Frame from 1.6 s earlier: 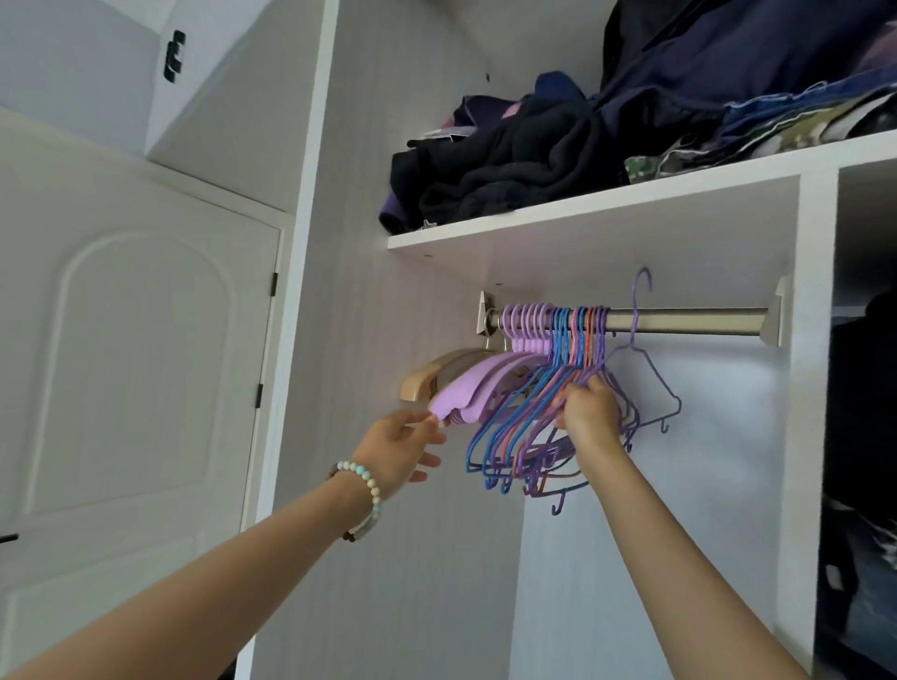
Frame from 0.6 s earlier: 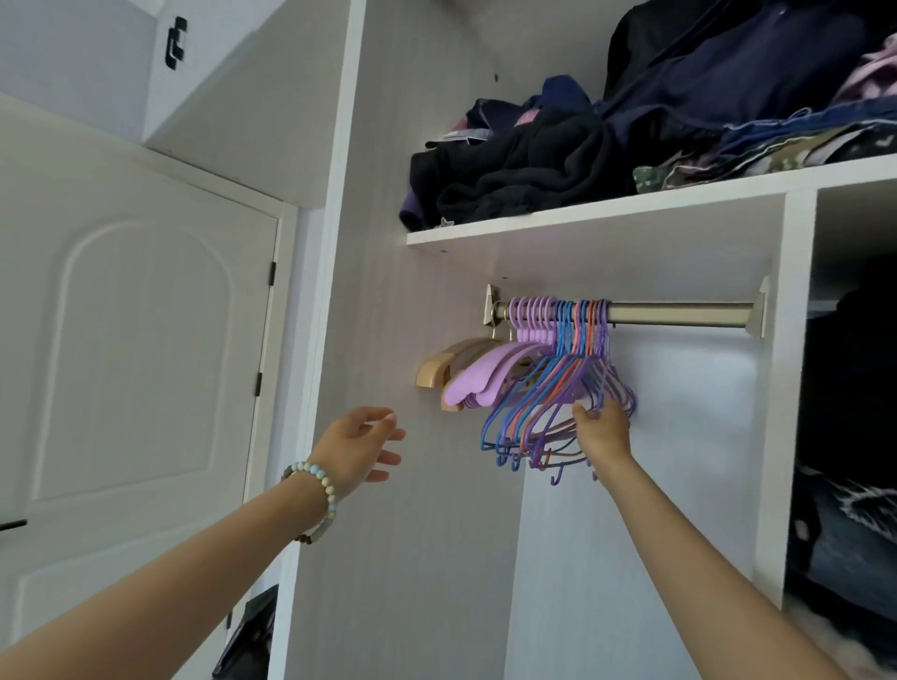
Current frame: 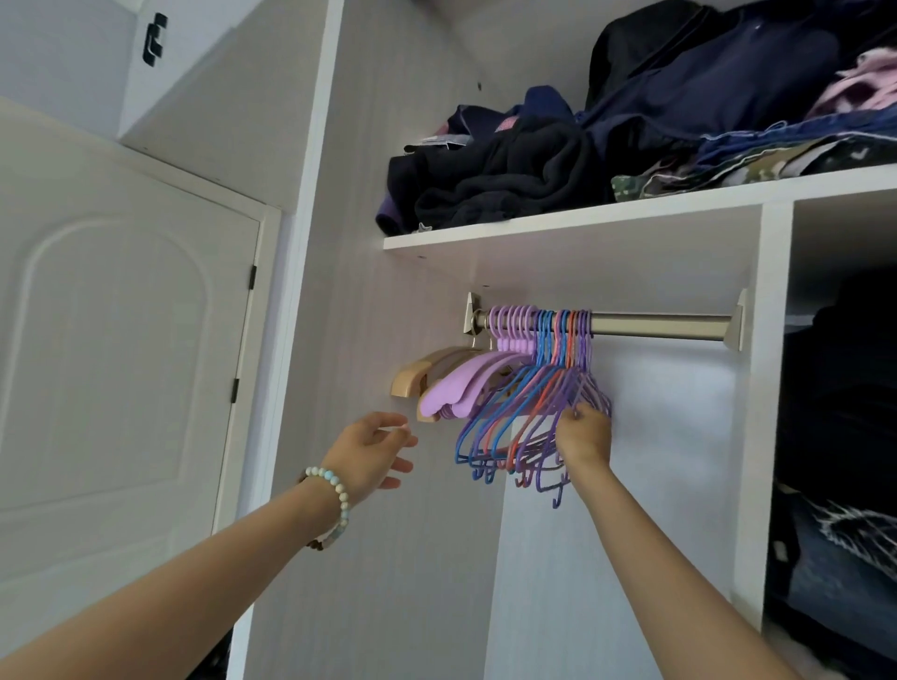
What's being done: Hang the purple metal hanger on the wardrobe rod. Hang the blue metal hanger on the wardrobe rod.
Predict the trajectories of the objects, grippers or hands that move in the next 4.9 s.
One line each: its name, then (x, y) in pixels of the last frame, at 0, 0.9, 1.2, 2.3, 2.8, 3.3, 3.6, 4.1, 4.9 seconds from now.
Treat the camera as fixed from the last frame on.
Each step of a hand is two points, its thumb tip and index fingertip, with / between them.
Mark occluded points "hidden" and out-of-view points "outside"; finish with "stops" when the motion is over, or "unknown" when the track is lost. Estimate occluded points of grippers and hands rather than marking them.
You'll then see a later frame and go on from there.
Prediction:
blue metal hanger: hidden hidden hidden hidden hidden hidden hidden outside (580, 388)
left hand: (405, 423)/(408, 417) outside unknown
right hand: (575, 415)/(566, 424) outside unknown

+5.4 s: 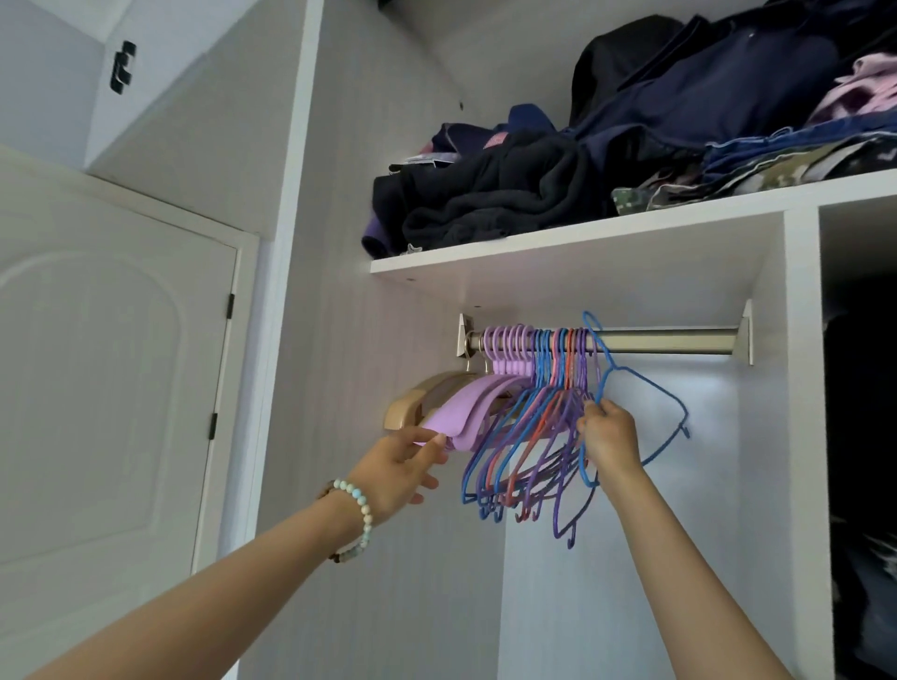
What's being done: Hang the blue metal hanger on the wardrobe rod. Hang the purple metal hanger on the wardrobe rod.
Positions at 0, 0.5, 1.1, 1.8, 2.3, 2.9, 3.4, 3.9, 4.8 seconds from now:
blue metal hanger: (626, 415) (592, 420) (584, 430) hidden hidden hidden hidden hidden hidden
left hand: (442, 432)/(445, 436) (444, 449)/(450, 447) (383, 469)/(384, 451) unknown
right hand: (590, 401)/(578, 409) (586, 404)/(579, 419) (473, 431)/(503, 395) unknown

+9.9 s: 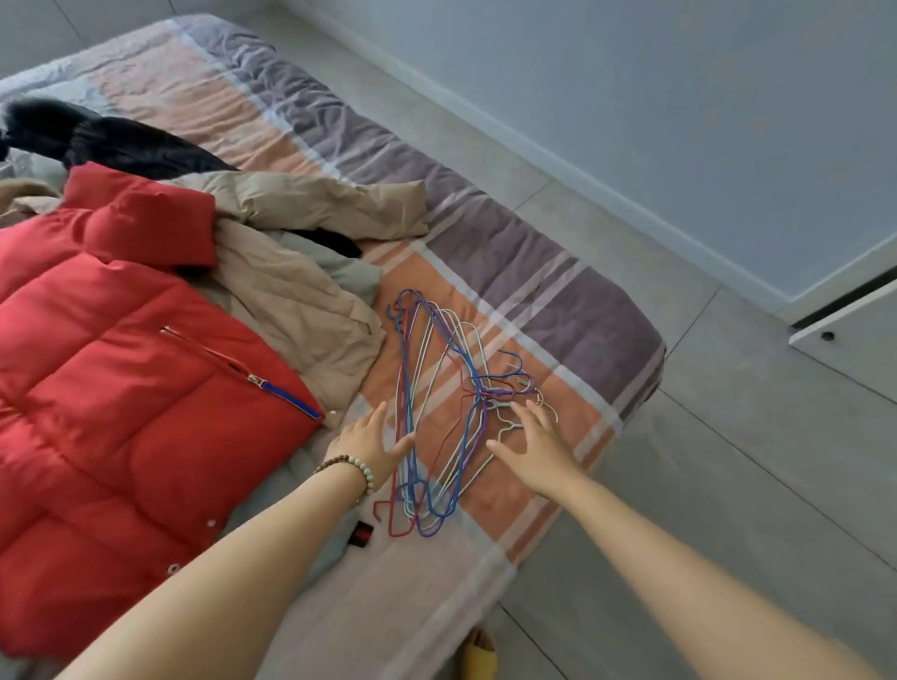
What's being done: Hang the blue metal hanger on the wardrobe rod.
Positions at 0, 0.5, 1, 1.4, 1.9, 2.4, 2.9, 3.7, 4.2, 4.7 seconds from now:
dark blue metal hanger: (442, 400) (439, 400) (446, 396) (573, 242) hidden hidden hidden hidden hidden hidden
left hand: (415, 429)/(385, 396) (415, 471)/(403, 471) (418, 450)/(417, 455) (485, 346)/(500, 345) unknown
right hand: (487, 438)/(512, 399) (454, 474)/(461, 458) (453, 469)/(455, 462) (529, 381)/(529, 354) unknown

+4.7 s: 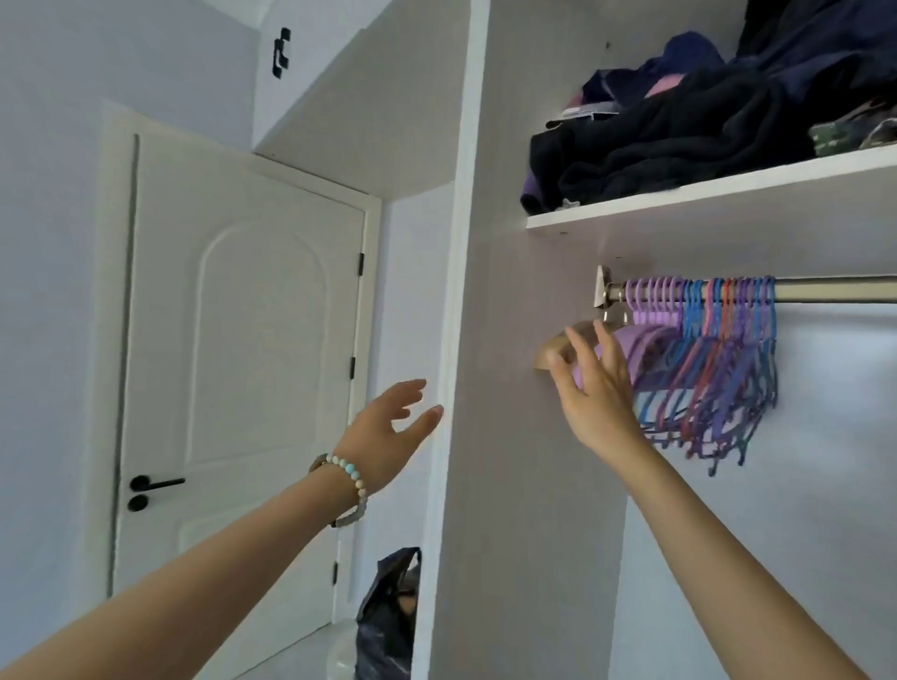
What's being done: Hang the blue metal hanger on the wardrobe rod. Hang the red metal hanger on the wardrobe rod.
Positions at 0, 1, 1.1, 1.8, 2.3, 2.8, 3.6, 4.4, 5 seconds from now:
red metal hanger: hidden hidden hidden hidden hidden hidden (79, 524) (833, 385) (823, 362)

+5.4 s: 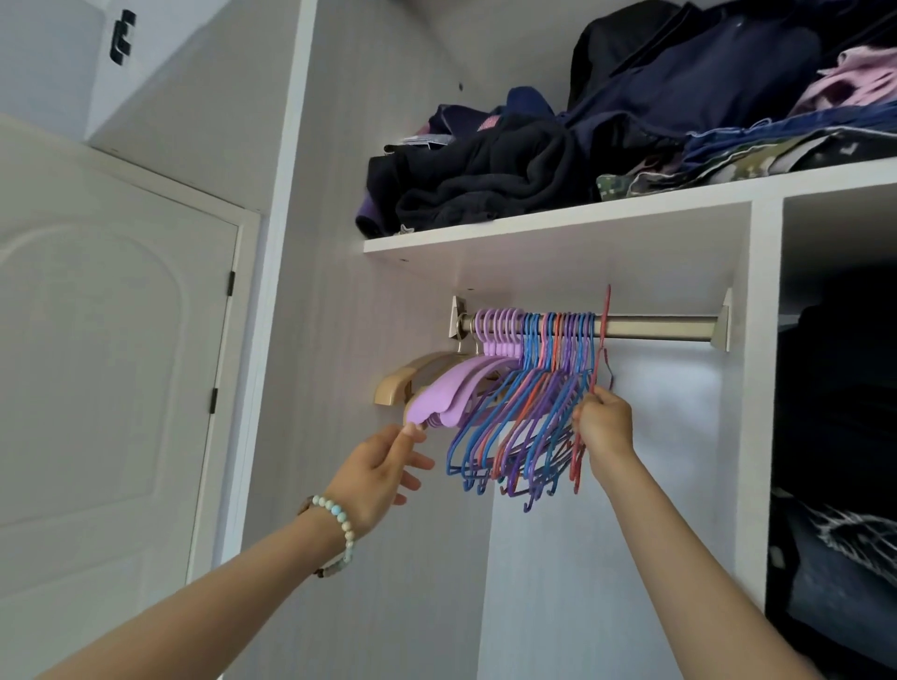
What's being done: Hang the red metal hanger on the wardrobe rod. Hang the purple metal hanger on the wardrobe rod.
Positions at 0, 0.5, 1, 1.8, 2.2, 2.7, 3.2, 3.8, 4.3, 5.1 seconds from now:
red metal hanger: (593, 404) (588, 414) (561, 414) stops
purple metal hanger: hidden hidden hidden hidden hidden hidden hidden hidden outside (487, 453)
left hand: (410, 419)/(428, 431) (373, 430)/(394, 444) outside/(2, 485) unknown
right hand: (589, 399)/(567, 395) (577, 398)/(587, 405) (248, 406)/(293, 365) unknown

